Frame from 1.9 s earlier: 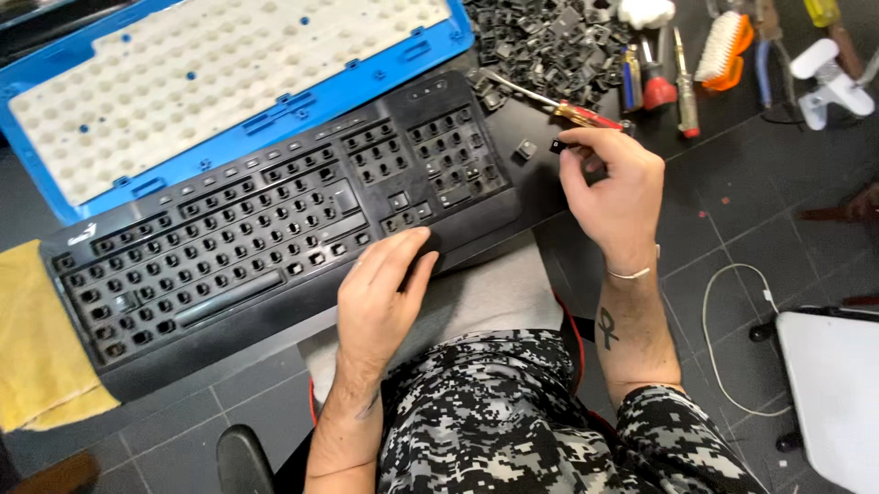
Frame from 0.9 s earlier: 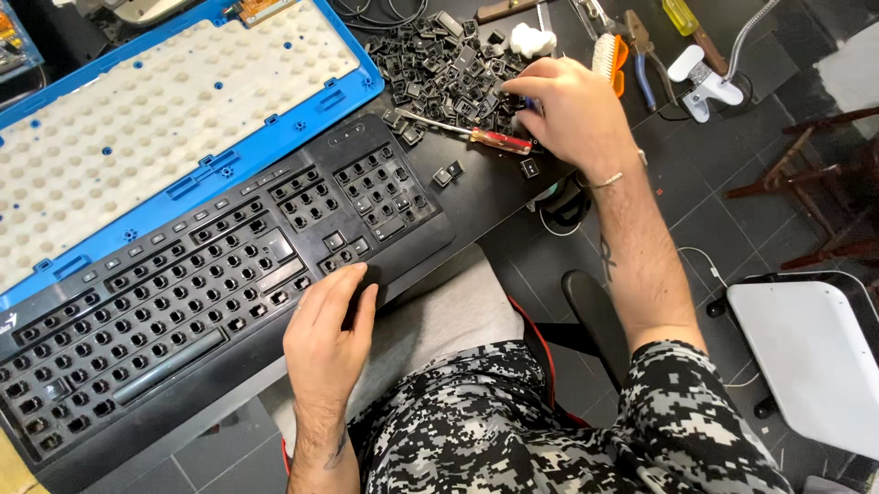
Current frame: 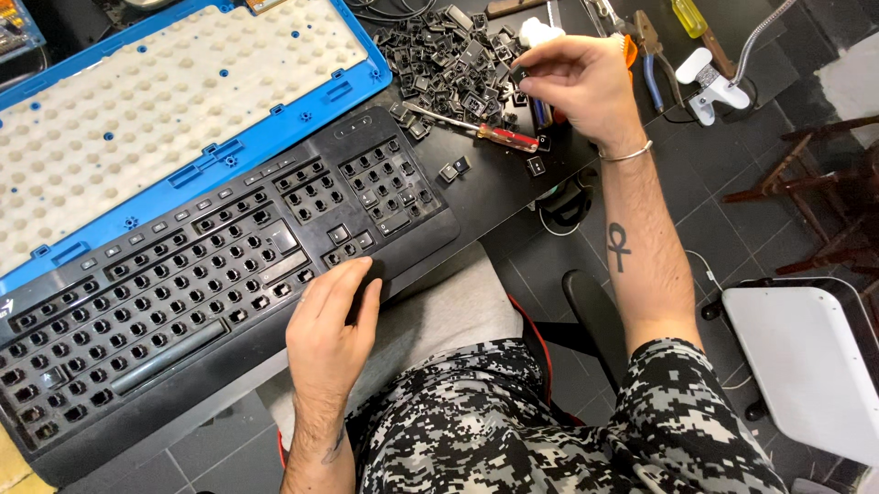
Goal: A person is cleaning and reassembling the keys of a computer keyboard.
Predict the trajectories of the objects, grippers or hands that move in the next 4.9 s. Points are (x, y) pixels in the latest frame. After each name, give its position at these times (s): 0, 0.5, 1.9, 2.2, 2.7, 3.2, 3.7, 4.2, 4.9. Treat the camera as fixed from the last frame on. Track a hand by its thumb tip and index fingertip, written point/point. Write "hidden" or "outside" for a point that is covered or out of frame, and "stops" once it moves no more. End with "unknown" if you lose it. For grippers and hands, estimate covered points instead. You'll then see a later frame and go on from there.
small square black keycap: (518, 75) (526, 83) (61, 400) (67, 376) (64, 374) (69, 375) (61, 379) (15, 398) (2, 401)
left hand: (373, 279)/(368, 264) (374, 279)/(369, 263) (72, 403)/(57, 397) (67, 379)/(61, 374) (71, 376)/(61, 372) (71, 378)/(60, 373) (63, 384)/(55, 376) (21, 403)/outside (15, 400)/outside
right hand: (518, 85)/(520, 62) (536, 87)/(527, 74) (218, 379)/(209, 381) (233, 356)/(228, 358) (252, 353)/(242, 351) (253, 355)/(239, 352) (247, 358)/(239, 354) (251, 353)/(244, 352) (253, 355)/(246, 355)

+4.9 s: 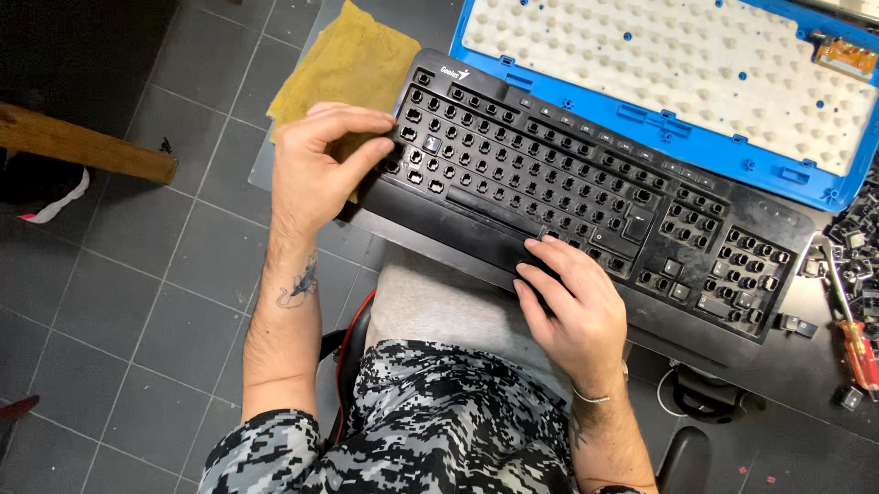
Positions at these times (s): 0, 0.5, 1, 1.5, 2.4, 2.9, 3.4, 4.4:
small square black keycap: (393, 134) (420, 155) (420, 156) (414, 156) (415, 159) (416, 158) hidden hidden
left hand: (395, 141)/(393, 129) (415, 161)/(417, 153) (411, 154)/(422, 155) (411, 161)/(406, 116) (406, 157)/(413, 147) (407, 155)/(415, 147) (412, 156)/(415, 151) (408, 151)/(421, 152)
right hand: (518, 274)/(518, 270) (519, 273)/(520, 268) (505, 265)/(507, 255) (420, 200)/(415, 162) (463, 187)/(437, 160) (455, 195)/(420, 160) (447, 201)/(417, 161) (446, 201)/(417, 158)

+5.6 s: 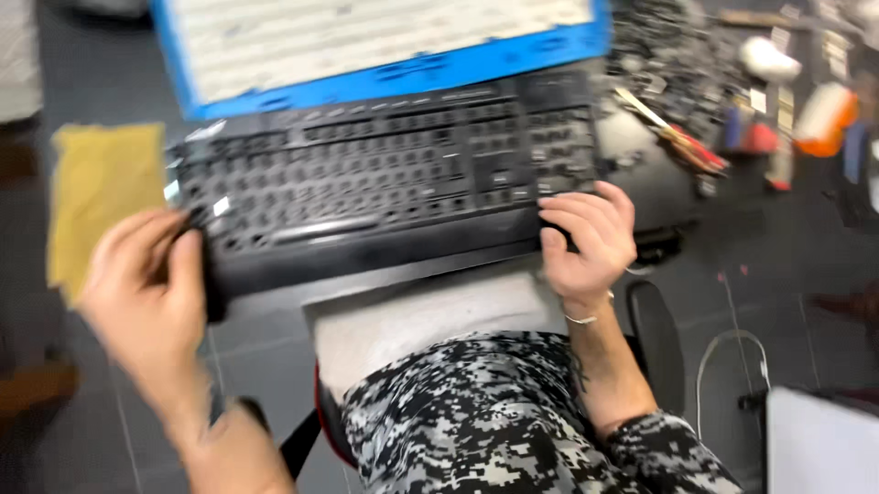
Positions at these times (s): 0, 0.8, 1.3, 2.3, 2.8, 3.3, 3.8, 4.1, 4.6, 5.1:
long black keycap: hidden hidden (694, 43) (689, 63) (599, 177) (593, 181) (589, 181) (593, 184) (589, 189) (573, 236)
left hand: (183, 230)/(183, 217) (191, 242)/(181, 227) (191, 237)/(181, 227) (200, 242)/(190, 231) (199, 241)/(188, 230) (201, 242)/(189, 231) (199, 243)/(189, 232) (199, 241)/(188, 231) (303, 260)/(298, 247) (565, 250)/(571, 227)
right hand: (547, 221)/(537, 217) (731, 64)/(725, 45) (700, 57)/(683, 43) (712, 61)/(702, 55) (609, 176)/(610, 155) (597, 168)/(595, 167) (592, 184)/(592, 173) (595, 191)/(592, 171) (581, 209)/(599, 195) (621, 229)/(646, 227)

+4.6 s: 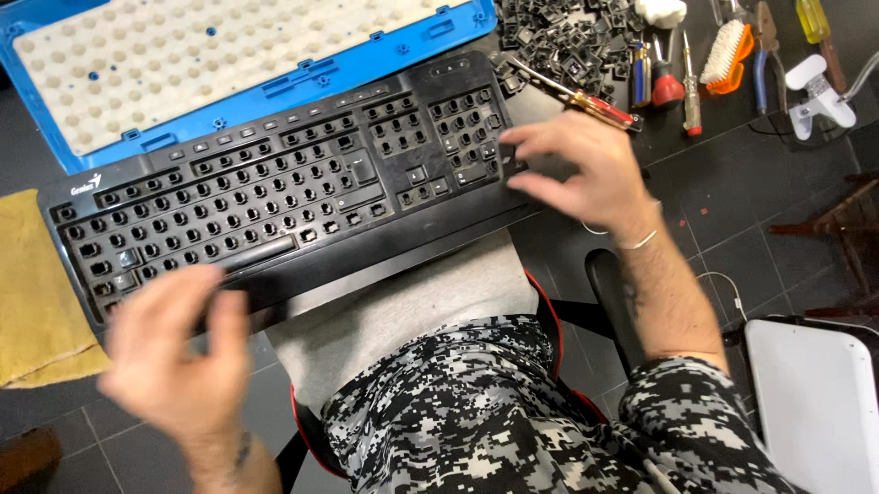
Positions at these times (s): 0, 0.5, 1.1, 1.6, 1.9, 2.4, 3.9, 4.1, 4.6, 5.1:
long black keycap: (508, 161) (499, 210) (457, 204) (460, 201) (461, 200) (464, 199) (486, 219) (487, 219) (484, 224) (492, 228)
orange brush with white bristles: (727, 55) (727, 55) (726, 50) (726, 83) (509, 206) (534, 180) (508, 236) (514, 239) (524, 214) (548, 199)
left hand: (227, 284)/(217, 271) (495, 225)/(494, 201) (454, 208)/(455, 198) (461, 211)/(456, 194) (488, 216)/(491, 200) (461, 208)/(453, 189) (478, 226)/(462, 219) (479, 227)/(463, 223) (474, 231)/(456, 232) (488, 238)/(472, 228)
right hand: (505, 182)/(519, 165) (545, 195)/(565, 189) (720, 68)/(732, 63) (732, 92)/(724, 113) (485, 237)/(513, 231) (519, 217)/(539, 213) (470, 259)/(486, 278) (472, 268)/(493, 283) (484, 242)/(502, 265) (523, 256)/(546, 261)

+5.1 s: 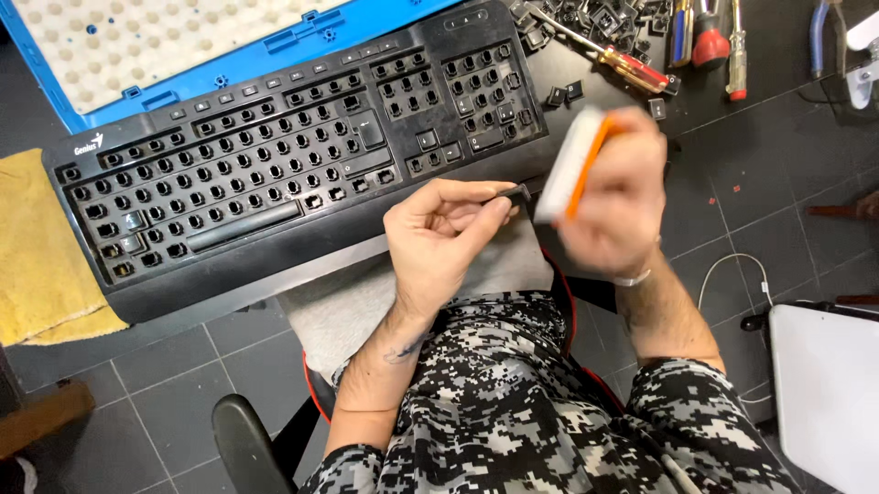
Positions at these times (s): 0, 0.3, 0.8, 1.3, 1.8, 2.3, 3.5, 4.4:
long black keycap: (516, 195) (536, 215) (497, 154) (519, 125) (525, 111) stops
orange brush with white bristles: (577, 166) (663, 110) (789, 36) (772, 18) stops
left hand: (511, 206)/(495, 195) (524, 222)/(520, 212) (476, 160)/(479, 137) (493, 127)/(507, 107) (485, 124)/(492, 80) (475, 139)/(502, 74) (489, 130)/(517, 99) (493, 130)/(518, 101)
right hand: (547, 225)/(571, 232) (648, 138)/(651, 154) (786, 48)/(796, 58) (595, 124)/(596, 117) (526, 119)/(528, 112) (525, 117)/(526, 108) (526, 121)/(529, 107) (526, 124)/(529, 107)

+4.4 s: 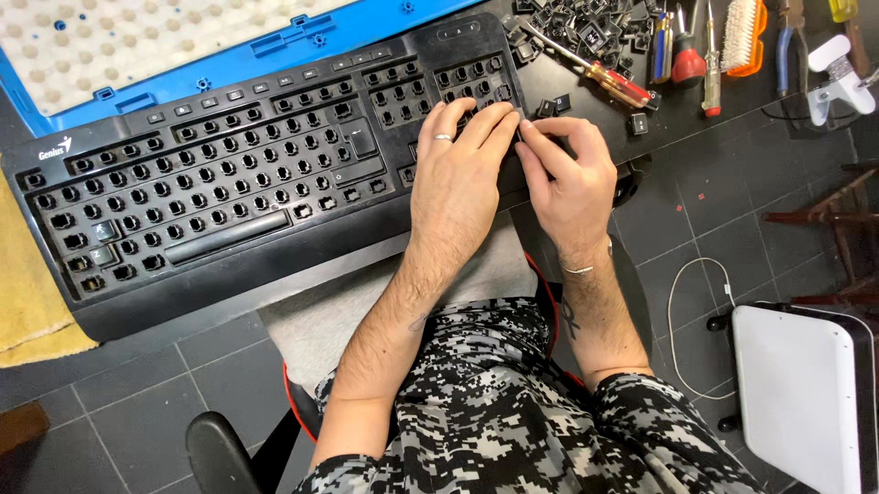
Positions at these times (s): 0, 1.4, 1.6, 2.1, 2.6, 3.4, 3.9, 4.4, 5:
left hand: (488, 144)/(513, 116) (456, 172)/(448, 131) (439, 214)/(404, 164) (426, 215)/(392, 179) (426, 211)/(391, 177) (419, 209)/(388, 180) stops
right hand: (522, 138)/(524, 122) (518, 151)/(541, 127) (518, 151)/(541, 130) (516, 150)/(527, 136) (486, 171)/(486, 139) (647, 130)/(672, 105) (626, 128)/(639, 129) (664, 120)/(675, 94) (651, 111)/(660, 87)

